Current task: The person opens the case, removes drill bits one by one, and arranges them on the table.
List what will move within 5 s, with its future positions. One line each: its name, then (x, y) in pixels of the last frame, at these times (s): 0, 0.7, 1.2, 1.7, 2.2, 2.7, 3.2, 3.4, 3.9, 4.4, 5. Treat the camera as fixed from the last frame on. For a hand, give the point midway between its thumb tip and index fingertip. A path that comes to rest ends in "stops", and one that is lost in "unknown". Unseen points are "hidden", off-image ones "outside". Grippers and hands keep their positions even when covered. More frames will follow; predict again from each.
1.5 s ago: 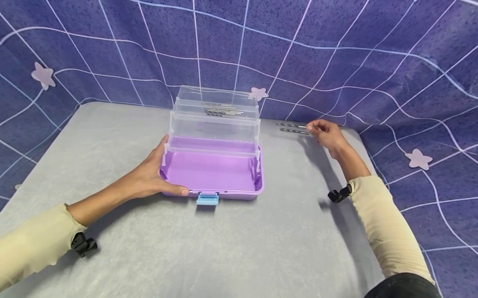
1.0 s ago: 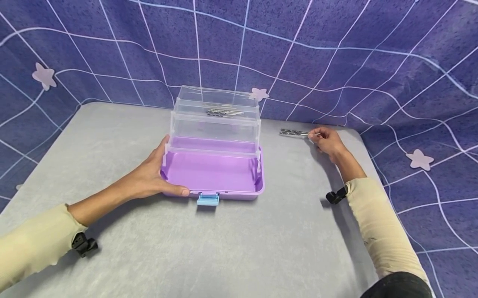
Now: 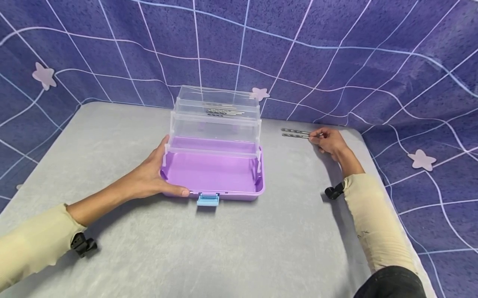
right hand: (305, 138) (305, 138) (304, 132) (296, 127) (287, 122) (277, 114) (266, 106) (262, 105) (252, 100) (240, 98) (229, 96)

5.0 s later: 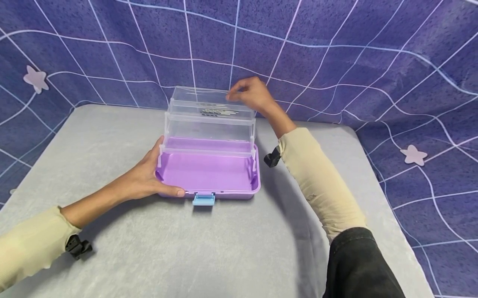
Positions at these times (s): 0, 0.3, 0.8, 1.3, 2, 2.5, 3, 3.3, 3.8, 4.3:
short dark twist drill bit: hidden hidden hidden hidden (213, 103) (211, 99) (220, 96) (229, 96) (247, 95) (264, 98)
right hand: (223, 96) (220, 98) (219, 100) (219, 102) (221, 101) (220, 99) (229, 96) (238, 96) (256, 96) (273, 100)

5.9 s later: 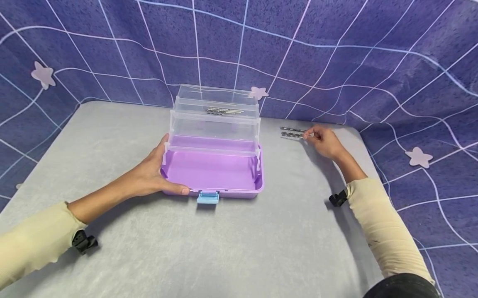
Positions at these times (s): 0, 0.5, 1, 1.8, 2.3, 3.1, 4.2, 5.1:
right hand: (299, 137) (298, 139) (298, 140) (298, 138) (296, 129) (275, 113) (248, 98) (231, 97)

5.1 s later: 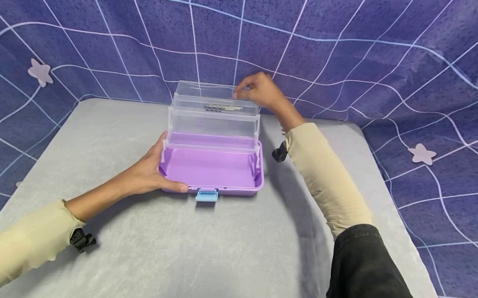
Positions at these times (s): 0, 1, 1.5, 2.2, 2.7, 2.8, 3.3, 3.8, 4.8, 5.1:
thin silver drill bit: hidden hidden (223, 95) (233, 95) (244, 94) (248, 95) (264, 99) (277, 106) (294, 132) (297, 136)
right hand: (229, 94) (229, 98) (234, 94) (242, 94) (256, 96) (259, 97) (275, 101) (288, 107) (301, 134) (306, 137)

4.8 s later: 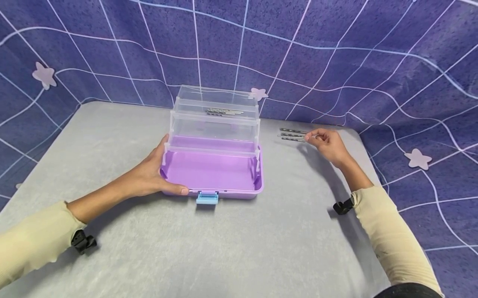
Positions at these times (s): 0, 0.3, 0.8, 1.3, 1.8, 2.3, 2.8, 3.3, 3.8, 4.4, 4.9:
right hand: (300, 138) (305, 141) (303, 145) (301, 144) (302, 145) (302, 143) (299, 137) (292, 129) (280, 121) (264, 110) (246, 107)

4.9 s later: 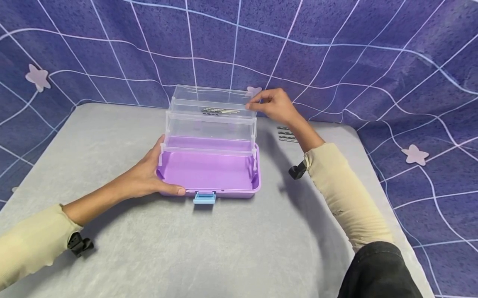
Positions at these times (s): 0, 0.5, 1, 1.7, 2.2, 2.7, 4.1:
slim metal drill bit: hidden hidden (225, 110) (227, 109) (235, 105) (246, 106) (287, 121)
right hand: (242, 106) (233, 111) (233, 112) (237, 109) (245, 106) (257, 106) (296, 123)

